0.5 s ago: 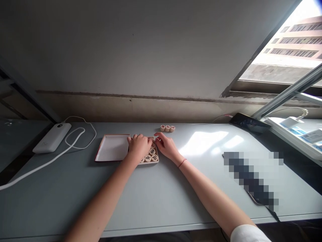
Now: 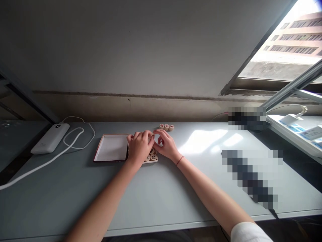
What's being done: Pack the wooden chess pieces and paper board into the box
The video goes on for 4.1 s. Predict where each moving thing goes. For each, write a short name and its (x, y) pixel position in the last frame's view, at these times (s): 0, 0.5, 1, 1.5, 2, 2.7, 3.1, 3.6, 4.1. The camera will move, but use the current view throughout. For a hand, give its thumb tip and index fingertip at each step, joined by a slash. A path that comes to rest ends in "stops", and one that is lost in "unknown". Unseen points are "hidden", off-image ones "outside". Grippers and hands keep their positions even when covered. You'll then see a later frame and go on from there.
round wooden chess piece: (153, 136) (178, 125) (176, 130) stops
round wooden chess piece: hidden hidden (152, 135) (179, 125) (179, 129) (176, 127) stops
round wooden chess piece: hidden hidden hidden hidden hidden hidden hidden (139, 139) (161, 133)
left hand: (152, 136)/(151, 138) (150, 135)/(154, 132) (152, 138)/(152, 134) (151, 138)/(153, 134) (148, 137)/(152, 135) (134, 141)/(136, 144) (133, 144)/(136, 147) (142, 140)/(140, 137) (142, 140)/(140, 134)
right hand: (155, 142)/(153, 134) (178, 125)/(177, 125) (159, 135)/(159, 132) (178, 126)/(178, 124) (179, 132)/(178, 130) (164, 132)/(161, 132) (153, 139)/(152, 142) (147, 147)/(147, 139) (161, 134)/(161, 136)

